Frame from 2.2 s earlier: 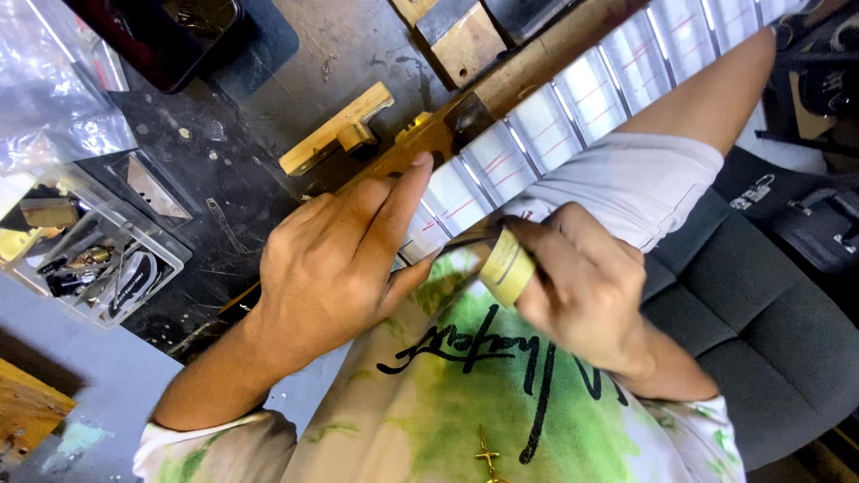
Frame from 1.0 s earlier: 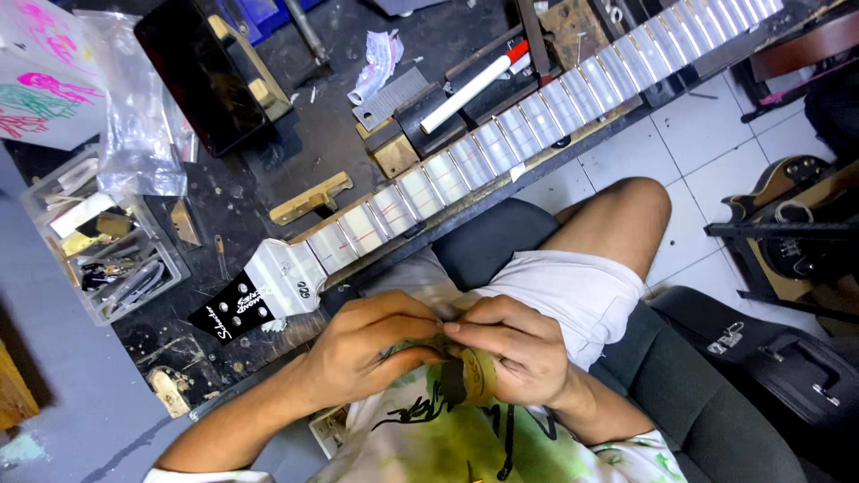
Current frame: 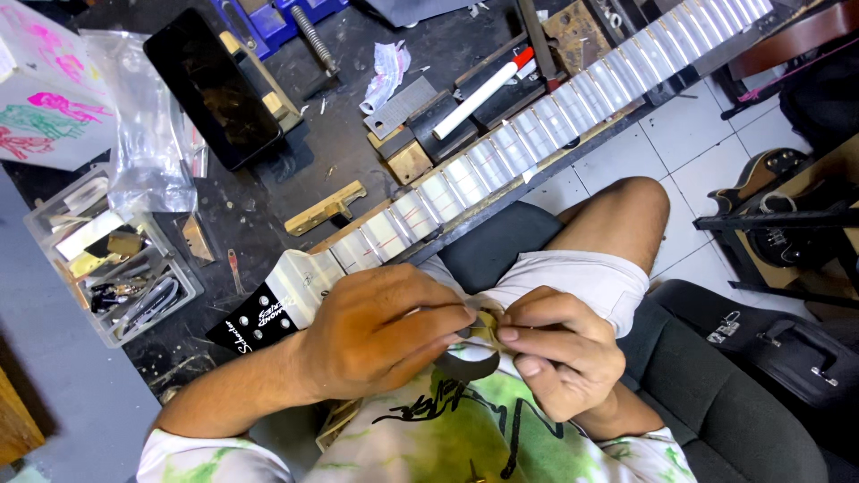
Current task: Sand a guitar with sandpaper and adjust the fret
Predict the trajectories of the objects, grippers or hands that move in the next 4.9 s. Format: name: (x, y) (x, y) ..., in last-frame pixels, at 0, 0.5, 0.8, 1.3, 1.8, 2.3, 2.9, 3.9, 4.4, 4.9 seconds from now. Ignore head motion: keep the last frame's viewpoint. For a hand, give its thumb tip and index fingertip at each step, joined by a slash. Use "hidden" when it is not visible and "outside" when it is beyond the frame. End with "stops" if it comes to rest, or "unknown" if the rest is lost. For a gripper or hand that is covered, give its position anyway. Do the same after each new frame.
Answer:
yellow-backed sandpaper strip: (475, 346) (454, 348) (453, 355) (468, 331) (474, 328) (467, 329) (463, 326) (451, 305) (470, 313) (472, 354)
left hand: (457, 328)/(467, 316) (451, 326)/(465, 310) (449, 335)/(460, 317) (456, 343)/(466, 330) (456, 340)/(468, 331) (448, 344)/(457, 338) (446, 356)/(453, 343) (441, 335)/(449, 320) (447, 344)/(457, 324) (454, 350)/(451, 346)
right hand: (530, 361)/(505, 336) (500, 358)/(477, 323) (498, 357)/(474, 325) (487, 347)/(470, 324) (487, 349)/(482, 326) (486, 352)/(480, 328) (482, 348)/(480, 326) (467, 326)/(474, 318) (467, 344)/(484, 316) (455, 327)/(437, 305)

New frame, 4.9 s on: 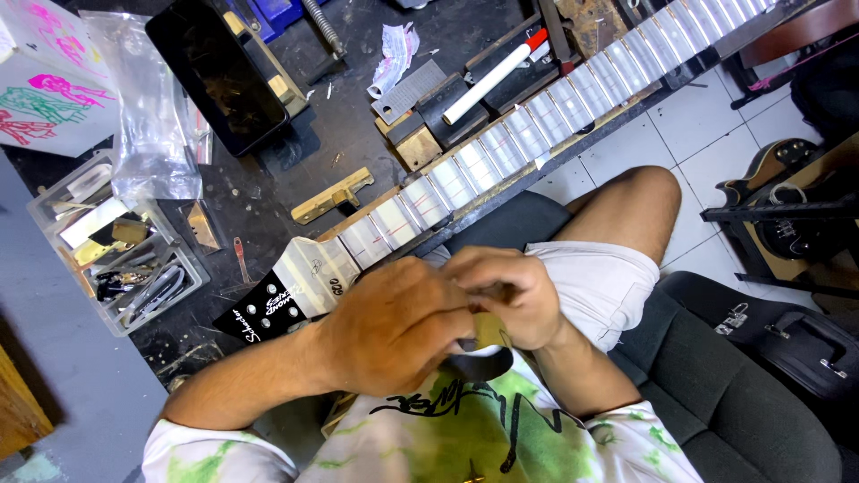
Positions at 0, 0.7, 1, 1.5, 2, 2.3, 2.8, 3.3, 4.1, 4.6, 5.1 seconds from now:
yellow-backed sandpaper strip: (485, 341) (490, 353) (487, 351) (482, 352) (476, 342) (475, 339) (481, 348) (467, 346) (397, 291) (387, 282) (364, 261)
left hand: (466, 337)/(463, 333) (439, 328)/(460, 330) (462, 332)/(447, 315) (446, 328)/(460, 318) (442, 329)/(463, 306) (452, 310)/(453, 304) (452, 324)/(467, 314) (436, 310)/(444, 301) (356, 274)/(340, 225) (348, 263)/(340, 221) (339, 258)/(341, 222)
right hand: (466, 313)/(449, 291) (478, 350)/(469, 309) (481, 337)/(464, 309) (484, 330)/(468, 319) (476, 332)/(467, 298) (462, 306)/(468, 302) (464, 329)/(470, 304) (456, 326)/(458, 305) (394, 254)/(407, 248) (387, 254)/(401, 244) (351, 244)/(380, 220)

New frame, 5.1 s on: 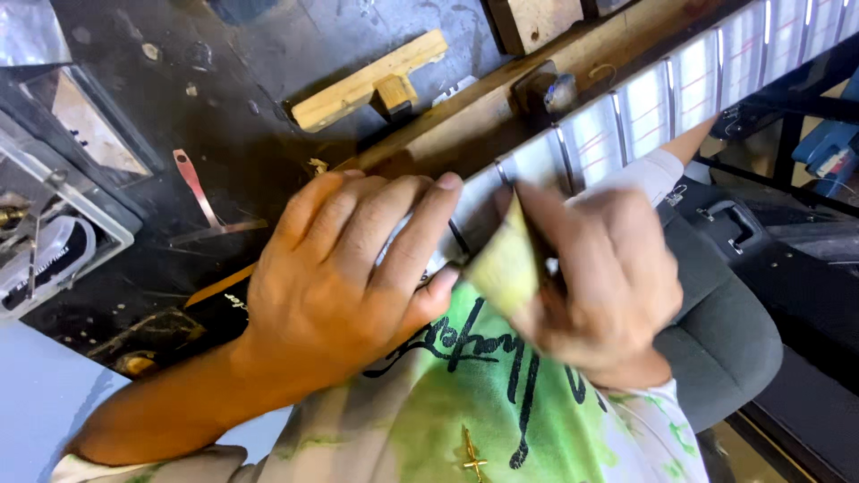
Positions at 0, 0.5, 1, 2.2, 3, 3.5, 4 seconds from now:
yellow-backed sandpaper strip: (505, 266) (519, 282) (507, 280) (499, 260) (477, 230) (512, 277) (723, 332)
left hand: (440, 242)/(450, 183) (450, 253)/(449, 181) (455, 262)/(451, 178) (466, 273)/(453, 179) (474, 282)/(441, 186) (472, 272)/(447, 183) (480, 269)/(453, 182)
right hand: (479, 232)/(524, 187) (488, 268)/(533, 214) (498, 242)/(541, 209) (516, 197)/(520, 175) (459, 192)/(497, 145) (501, 238)/(531, 209) (632, 297)/(616, 274)

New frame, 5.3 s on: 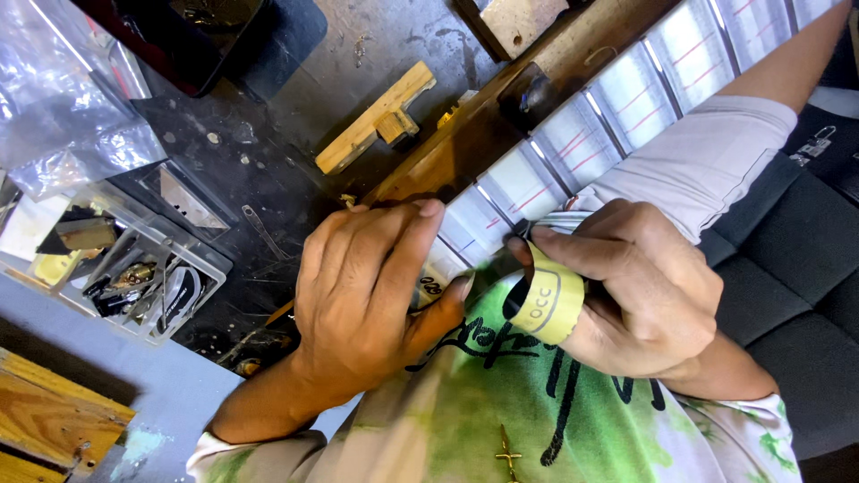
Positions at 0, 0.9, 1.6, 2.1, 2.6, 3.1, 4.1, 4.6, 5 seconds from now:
yellow-backed sandpaper strip: (544, 295) (507, 300) (482, 266) (518, 306) (509, 295) (483, 250) (461, 250) (475, 257) (448, 247)
left hand: (466, 278)/(435, 209) (457, 287)/(432, 208) (464, 296)/(431, 213) (467, 305)/(438, 214) (466, 304)/(437, 217) (468, 309)/(435, 220) (467, 320)/(429, 224) (469, 314)/(430, 214) (466, 318)/(424, 230)
right hand: (504, 258)/(541, 231) (487, 285)/(523, 235) (480, 266)/(488, 196) (519, 322)/(531, 239) (484, 298)/(520, 238) (497, 244)/(500, 218) (481, 239)/(473, 187) (482, 286)/(479, 200) (482, 214)/(473, 207)

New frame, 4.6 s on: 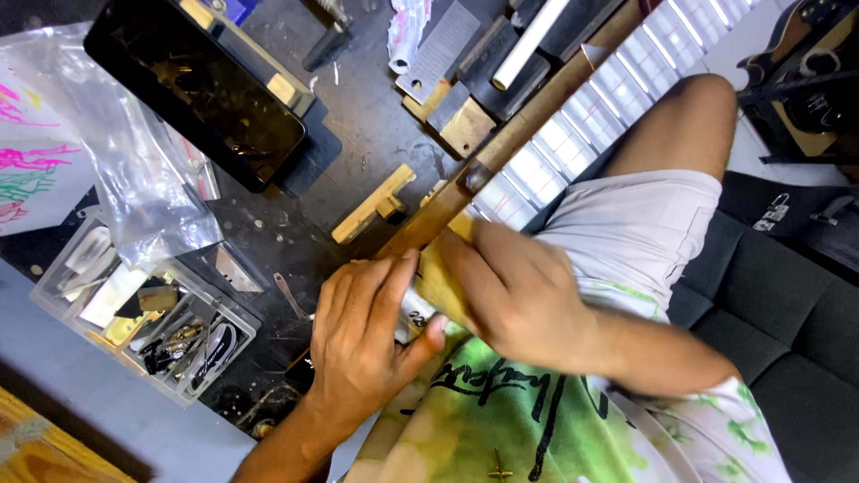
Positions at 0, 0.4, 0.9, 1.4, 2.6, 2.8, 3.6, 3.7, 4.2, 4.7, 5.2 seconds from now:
yellow-backed sandpaper strip: (443, 279) (425, 276) (461, 299) (479, 317) (503, 323) (494, 321) (482, 319) (482, 318) (470, 323) (450, 309) (447, 302)
left hand: (442, 322)/(412, 255) (440, 326)/(409, 268) (439, 321)/(417, 256) (445, 321)/(417, 259) (435, 319)/(412, 258) (434, 316)/(413, 254) (433, 309)/(411, 255) (436, 306)/(412, 254) (433, 308)/(409, 254) (423, 321)/(411, 256) (426, 315)/(411, 255)
right hand: (446, 294)/(445, 243) (447, 251)/(441, 248) (452, 296)/(465, 262) (471, 311)/(483, 273) (474, 298)/(488, 268) (471, 302)/(486, 275) (473, 284)/(485, 272) (474, 283)/(486, 271) (455, 292)/(474, 265) (424, 276)/(450, 245) (435, 264)/(448, 235)

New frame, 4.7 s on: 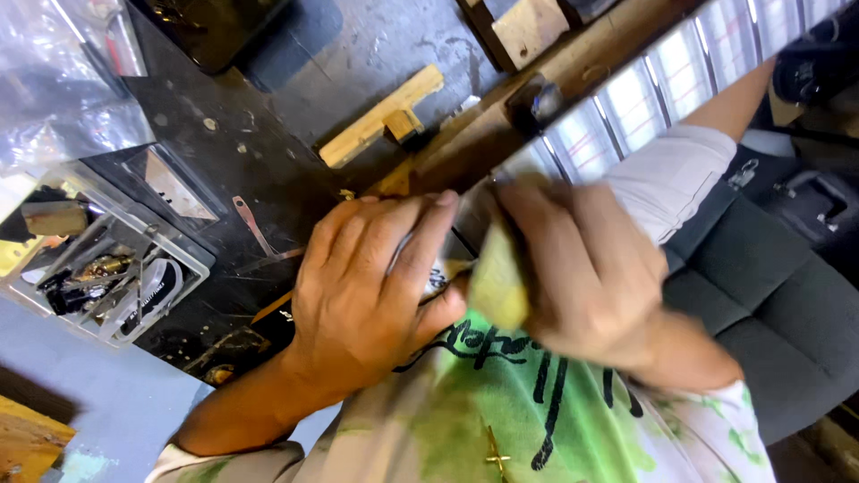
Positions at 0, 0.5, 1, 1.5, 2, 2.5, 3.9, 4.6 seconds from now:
yellow-backed sandpaper strip: (498, 278) (498, 270) (530, 313) (501, 247) (512, 259) (545, 294) (505, 268) (528, 294)
left hand: (466, 293)/(448, 199) (466, 282)/(447, 197) (473, 274)/(450, 200) (478, 283)/(449, 199) (483, 290)/(452, 198) (484, 287)/(455, 196) (472, 286)/(448, 193) (477, 279)/(452, 195)
right hand: (466, 230)/(505, 190) (489, 217)/(507, 177) (522, 244)/(533, 226) (486, 216)/(499, 166) (496, 259)/(512, 169) (521, 262)/(537, 206) (475, 262)/(515, 189) (514, 265)/(528, 216)

